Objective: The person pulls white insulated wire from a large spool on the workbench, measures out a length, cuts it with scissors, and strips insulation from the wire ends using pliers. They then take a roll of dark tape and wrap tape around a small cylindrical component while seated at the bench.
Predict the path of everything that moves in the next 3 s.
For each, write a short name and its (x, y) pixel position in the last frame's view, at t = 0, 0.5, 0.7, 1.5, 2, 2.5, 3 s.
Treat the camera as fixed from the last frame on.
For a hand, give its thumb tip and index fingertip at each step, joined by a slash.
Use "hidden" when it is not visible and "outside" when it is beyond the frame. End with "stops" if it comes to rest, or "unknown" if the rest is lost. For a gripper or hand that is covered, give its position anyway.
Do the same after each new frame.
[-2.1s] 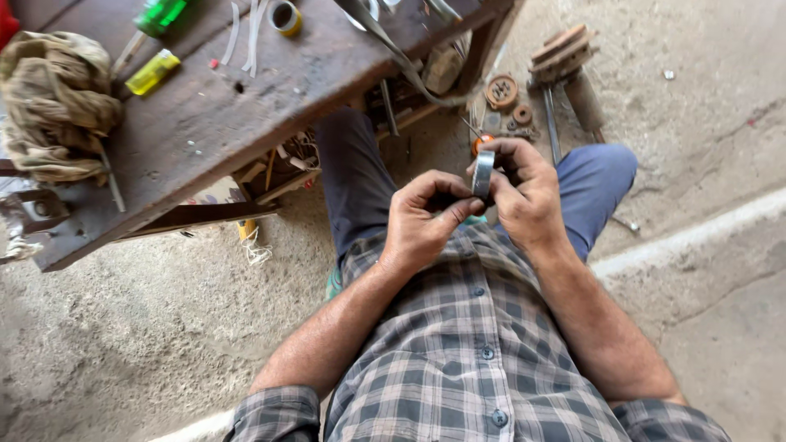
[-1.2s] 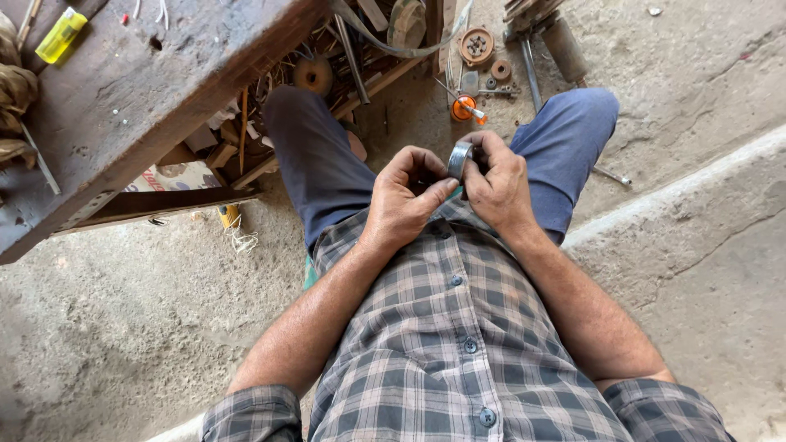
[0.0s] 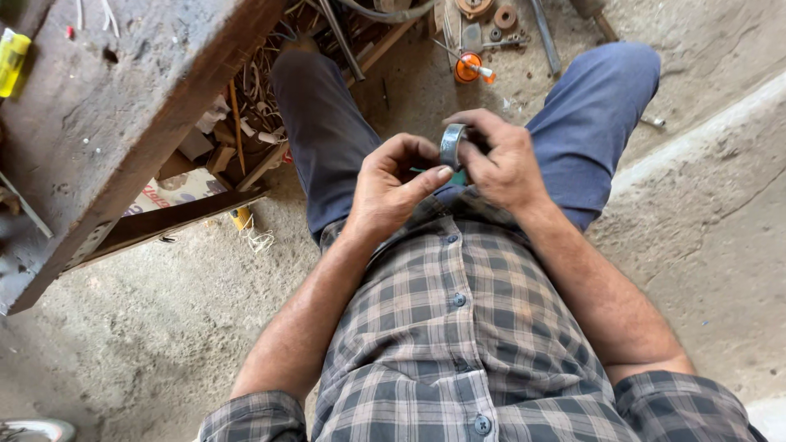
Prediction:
roll of dark tape: (453, 146) (460, 157) (466, 164) (430, 165) (424, 160) (393, 151) (381, 141)
left hand: (441, 171)/(431, 157) (452, 192)/(439, 172) (464, 198)/(447, 174) (429, 181)/(418, 144) (426, 176)/(414, 131) (395, 154)/(385, 122) (384, 145)/(373, 113)
right hand: (460, 142)/(454, 126) (464, 151)/(451, 133) (462, 152)/(458, 149) (439, 157)/(440, 146) (436, 160)/(430, 139) (403, 152)/(397, 133) (388, 142)/(385, 124)

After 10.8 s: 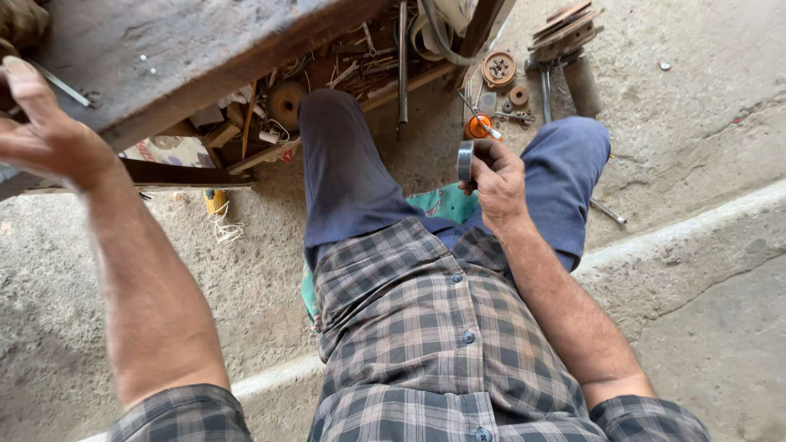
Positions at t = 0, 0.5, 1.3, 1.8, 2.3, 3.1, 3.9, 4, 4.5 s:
roll of dark tape: (465, 162) (423, 63) (386, 36) (388, 59) (367, 85) (373, 91) (393, 92) (392, 92) (391, 99)
left hand: (11, 61)/outside (426, 145)/(417, 137) (364, 54)/outside (358, 69)/(362, 12) (342, 78)/(359, 19) (334, 63)/(358, 16) (364, 85)/(381, 50) (364, 85)/(382, 48) (368, 85)/(383, 55)
right hand: (467, 156)/(464, 149) (435, 43)/(430, 34) (409, 19)/outside (418, 102)/(413, 72) (396, 118)/(376, 96) (390, 127)/(401, 56) (403, 69)/(400, 40) (401, 71)/(397, 41) (416, 84)/(405, 53)

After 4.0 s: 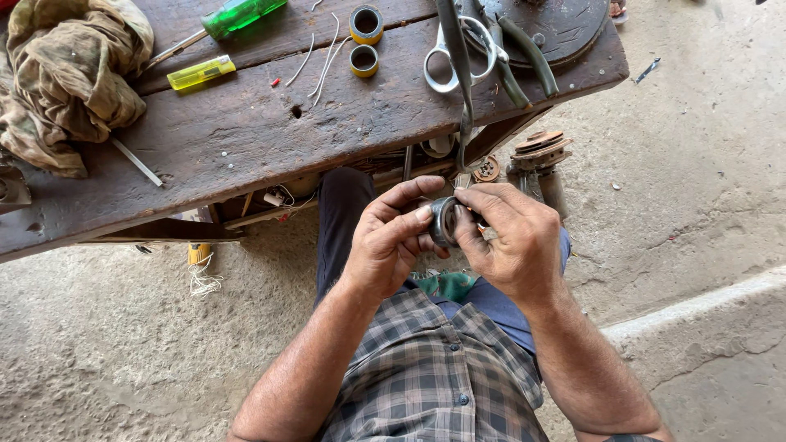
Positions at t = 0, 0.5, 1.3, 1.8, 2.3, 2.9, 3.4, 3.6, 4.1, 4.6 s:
roll of dark tape: (447, 222) (442, 225) (482, 214) (476, 228) (477, 245) (475, 231) (477, 233) stops
left hand: (423, 212)/(438, 183) (424, 211)/(436, 187) (475, 260)/(455, 179) (457, 237)/(451, 205) (451, 236)/(466, 210) (448, 243)/(455, 207) (449, 247)/(456, 213) stops
right hand: (459, 211)/(461, 191) (464, 217)/(462, 196) (495, 224)/(472, 203) (509, 230)/(474, 233) (490, 222)/(471, 230) (464, 262)/(478, 247) (466, 266)/(481, 251) (466, 266)/(481, 252) (466, 268)/(485, 255) (469, 269)/(488, 254)

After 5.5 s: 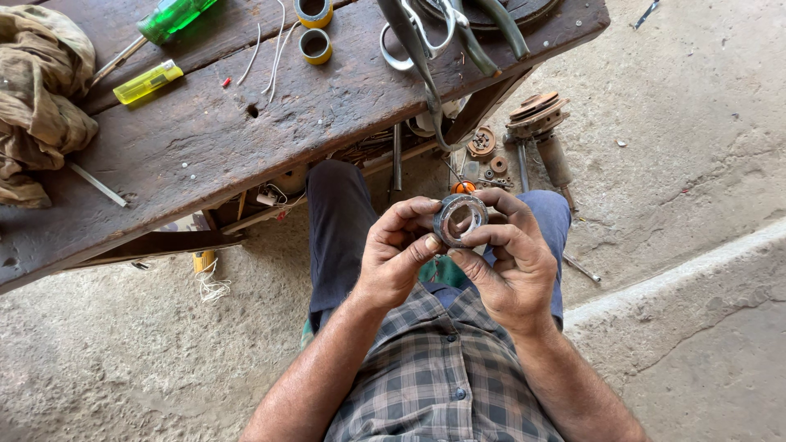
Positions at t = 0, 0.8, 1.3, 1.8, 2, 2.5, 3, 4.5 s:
roll of dark tape: (461, 220) (458, 219) (446, 220) (448, 223) (449, 229) (447, 233) (443, 234) (448, 222)
left hand: (435, 241)/(434, 208) (431, 239)/(432, 204) (443, 251)/(431, 193) (449, 261)/(439, 193) (449, 270)/(442, 200) (447, 273)/(443, 203) (444, 270)/(439, 206) (431, 238)/(432, 196)
right hand: (453, 254)/(467, 240) (450, 254)/(466, 238) (455, 252)/(471, 233) (452, 256)/(461, 236) (447, 265)/(457, 245) (448, 269)/(458, 256) (447, 265)/(459, 256) (451, 255)/(469, 228)

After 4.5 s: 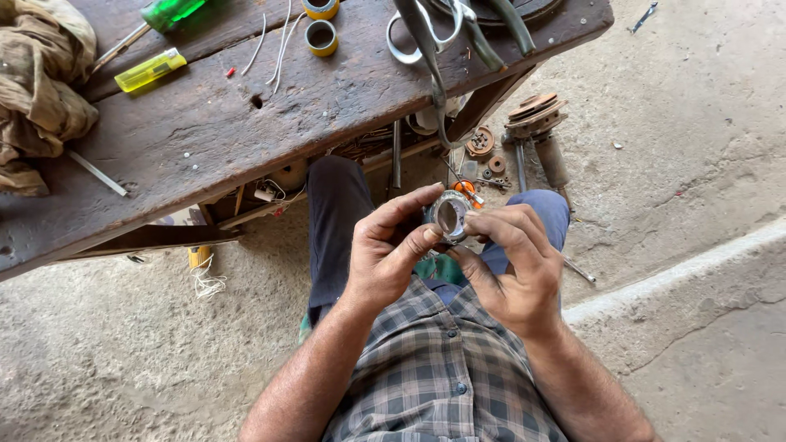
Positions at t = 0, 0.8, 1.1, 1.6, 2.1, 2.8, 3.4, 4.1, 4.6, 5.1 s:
roll of dark tape: (452, 216) (455, 216) (450, 209) (430, 213) (435, 201) (426, 220) (445, 239) (462, 189) (468, 238) (478, 243)
clear plastic wrapper: hidden hidden hidden hidden (434, 246) (467, 202) (468, 213) (505, 319) hidden hidden
left hand: (435, 231)/(436, 190) (449, 240)/(442, 203) (451, 236)/(441, 205) (434, 210)/(413, 163) (417, 238)/(405, 151) (369, 240)/(397, 155) (409, 233)/(421, 156) (402, 239)/(401, 134) (467, 268)/(444, 173) (481, 289)/(455, 187)
right hand: (455, 249)/(474, 221) (465, 242)/(466, 204) (461, 241)/(469, 205) (461, 245)/(473, 213) (446, 257)/(441, 237) (526, 219)/(523, 205) (491, 232)/(508, 196) (517, 307)/(506, 305) (483, 244)/(478, 212) (478, 244)/(476, 216)

